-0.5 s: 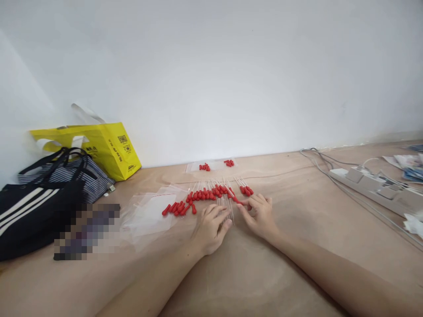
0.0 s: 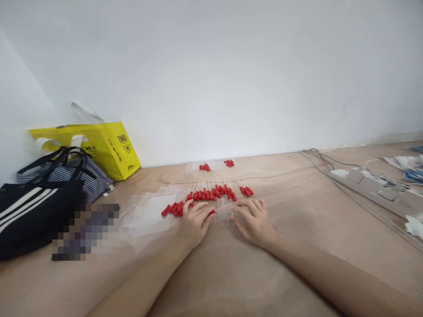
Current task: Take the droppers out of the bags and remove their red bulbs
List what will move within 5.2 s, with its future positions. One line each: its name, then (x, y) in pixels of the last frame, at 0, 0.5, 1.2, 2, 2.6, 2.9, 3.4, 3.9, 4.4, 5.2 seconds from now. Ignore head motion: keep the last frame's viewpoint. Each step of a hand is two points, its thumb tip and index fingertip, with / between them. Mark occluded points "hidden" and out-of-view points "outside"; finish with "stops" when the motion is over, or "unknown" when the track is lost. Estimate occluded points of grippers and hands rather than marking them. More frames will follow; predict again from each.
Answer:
red rubber bulb: (211, 212) (215, 219) (217, 225) (179, 201) (169, 208) hidden hidden hidden hidden hidden
clear glass dropper tube: (225, 208) (224, 219) (226, 224) (233, 201) (227, 210) hidden hidden hidden hidden hidden
red rubber bulb: hidden hidden hidden hidden (188, 199) (188, 199) (200, 209) (214, 221) (220, 221) (220, 226)
clear glass dropper tube: hidden hidden hidden hidden (190, 189) (190, 189) (190, 188) (229, 219) (228, 220) (228, 225)
left hand: (213, 214)/(217, 212) (212, 219)/(219, 214) (213, 223)/(218, 225) (177, 205)/(181, 197) (177, 204)/(174, 201) (181, 201)/(180, 201) (189, 192)/(185, 199) (211, 221)/(210, 223) (218, 222)/(223, 217) (211, 225)/(220, 226)
right hand: (234, 217)/(230, 211) (231, 217)/(221, 219) (233, 222)/(224, 225) (241, 208)/(230, 200) (227, 207)/(223, 207) (236, 207)/(234, 210) (242, 213)/(242, 218) (233, 220)/(229, 209) (230, 219)/(225, 220) (232, 222)/(229, 224)

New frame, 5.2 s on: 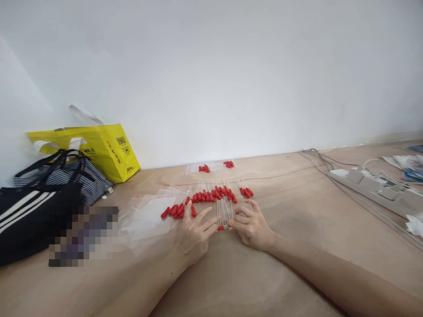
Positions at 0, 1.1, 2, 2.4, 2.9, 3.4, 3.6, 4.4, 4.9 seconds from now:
red rubber bulb: (220, 228) (220, 230) (219, 229) (207, 225) (182, 206) (168, 210) hidden hidden hidden
clear glass dropper tube: (228, 227) (228, 229) (227, 229) (228, 221) (228, 202) (224, 211) hidden hidden hidden
red rubber bulb: hidden hidden hidden hidden hidden (188, 201) (188, 201) (193, 212) (198, 221)
clear glass dropper tube: hidden hidden hidden hidden hidden (188, 192) (188, 192) (189, 190) (213, 219)
left hand: (210, 227)/(220, 228) (208, 231)/(218, 232) (220, 230)/(220, 231) (209, 225)/(209, 231) (184, 209)/(187, 199) (177, 205)/(172, 204) (180, 202)/(176, 202) (189, 192)/(182, 196) (195, 221)/(192, 222)
right hand: (232, 224)/(230, 226) (232, 226)/(229, 228) (230, 229)/(228, 230) (235, 224)/(231, 226) (239, 209)/(228, 204) (227, 215)/(224, 211) (233, 214)/(231, 211) (232, 221)/(233, 210) (233, 218)/(232, 204)

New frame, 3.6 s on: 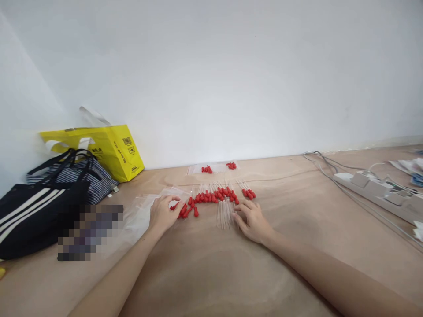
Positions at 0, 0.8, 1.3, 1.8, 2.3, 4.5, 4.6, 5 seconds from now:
red rubber bulb: (190, 202) (196, 212) (201, 221) (218, 226) (221, 225) hidden hidden hidden
clear glass dropper tube: (192, 192) (192, 191) (215, 220) (227, 225) (228, 225) hidden hidden hidden
clear glass dropper tube: hidden hidden hidden hidden hidden (195, 188) (191, 181) (220, 216)
left hand: (183, 202)/(180, 202) (192, 192)/(185, 196) (198, 221)/(195, 222) (218, 226)/(218, 223) (219, 226)/(223, 224) (192, 192)/(188, 194) (189, 187)/(186, 191) (210, 218)/(208, 223)
right hand: (235, 215)/(234, 212) (235, 222)/(235, 211) (235, 219)/(235, 205) (229, 225)/(225, 225) (235, 224)/(222, 225) (245, 202)/(240, 201) (245, 202)/(240, 201) (232, 221)/(227, 211)

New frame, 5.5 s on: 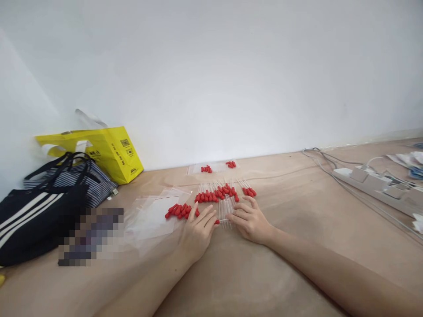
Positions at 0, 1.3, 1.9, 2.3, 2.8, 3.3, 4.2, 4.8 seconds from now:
red rubber bulb: (217, 222) (189, 209) (175, 208) hidden hidden hidden hidden hidden
clear glass dropper tube: (225, 220) (233, 201) (233, 211) hidden hidden hidden hidden hidden
red rubber bulb: hidden (197, 199) (197, 199) (197, 199) (199, 198) (215, 216) (222, 221) (222, 226)
clear glass dropper tube: hidden hidden hidden hidden (200, 188) (228, 211) (229, 220) (229, 225)
left hand: (216, 223)/(220, 218) (189, 213)/(194, 206) (182, 207)/(178, 209) (187, 203)/(185, 205) (197, 195)/(193, 202) (210, 217)/(210, 218) (216, 221)/(224, 221) (212, 226)/(222, 229)
right hand: (235, 219)/(227, 219) (242, 208)/(234, 199) (237, 205)/(235, 206) (237, 204)/(238, 209) (246, 202)/(245, 207) (236, 212)/(231, 203) (232, 219)/(226, 220) (232, 224)/(227, 226)

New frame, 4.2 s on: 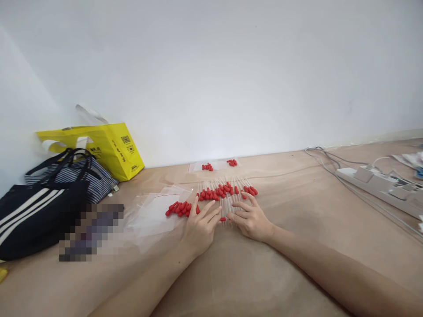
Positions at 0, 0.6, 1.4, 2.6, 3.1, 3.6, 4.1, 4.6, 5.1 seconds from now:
red rubber bulb: (223, 219) (223, 224) (175, 203) hidden hidden hidden hidden hidden hidden
clear glass dropper tube: (230, 218) (230, 223) (240, 203) hidden hidden hidden hidden hidden hidden
red rubber bulb: hidden hidden (198, 198) (201, 197) (215, 215) (220, 219) (222, 223) (209, 217) (173, 200)
clear glass dropper tube: hidden hidden (198, 187) (202, 185) (229, 211) (229, 218) (231, 222) (236, 214) (240, 203)
left hand: (217, 219)/(224, 219) (213, 225)/(223, 227) (178, 204)/(179, 197) (200, 191)/(193, 194) (212, 215)/(209, 219) (220, 220)/(224, 213) (218, 222)/(223, 220) (204, 218)/(212, 218) (174, 203)/(177, 195)
right hand: (233, 217)/(227, 218) (233, 222)/(228, 225) (249, 204)/(239, 197) (249, 201)/(245, 201) (238, 214)/(233, 202) (233, 218)/(226, 215) (238, 220)/(226, 220) (244, 215)/(234, 214) (247, 204)/(238, 199)

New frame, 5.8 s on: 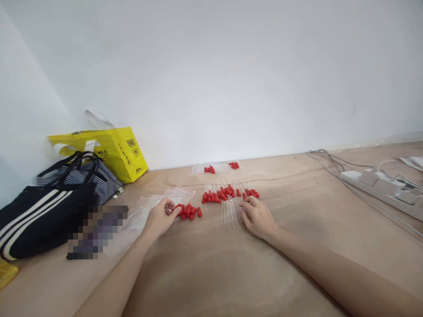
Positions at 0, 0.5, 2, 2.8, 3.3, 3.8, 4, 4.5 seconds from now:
red rubber bulb: hidden hidden (221, 222) (224, 227) (202, 212) (165, 210) (169, 219) hidden
clear glass dropper tube: hidden hidden (229, 222) (232, 226) (238, 202) (236, 210) (236, 212) hidden
left hand: (181, 207)/(174, 208) (191, 201)/(190, 202) (220, 224)/(224, 217) (215, 226)/(225, 227) (198, 214)/(204, 208) (166, 212)/(162, 209) (172, 212)/(165, 215) (184, 205)/(182, 208)
right hand: (243, 209)/(240, 208) (243, 209)/(240, 208) (234, 221)/(229, 220) (235, 224)/(230, 227) (248, 210)/(240, 204) (244, 208)/(235, 203) (241, 210)/(234, 204) (246, 203)/(244, 205)

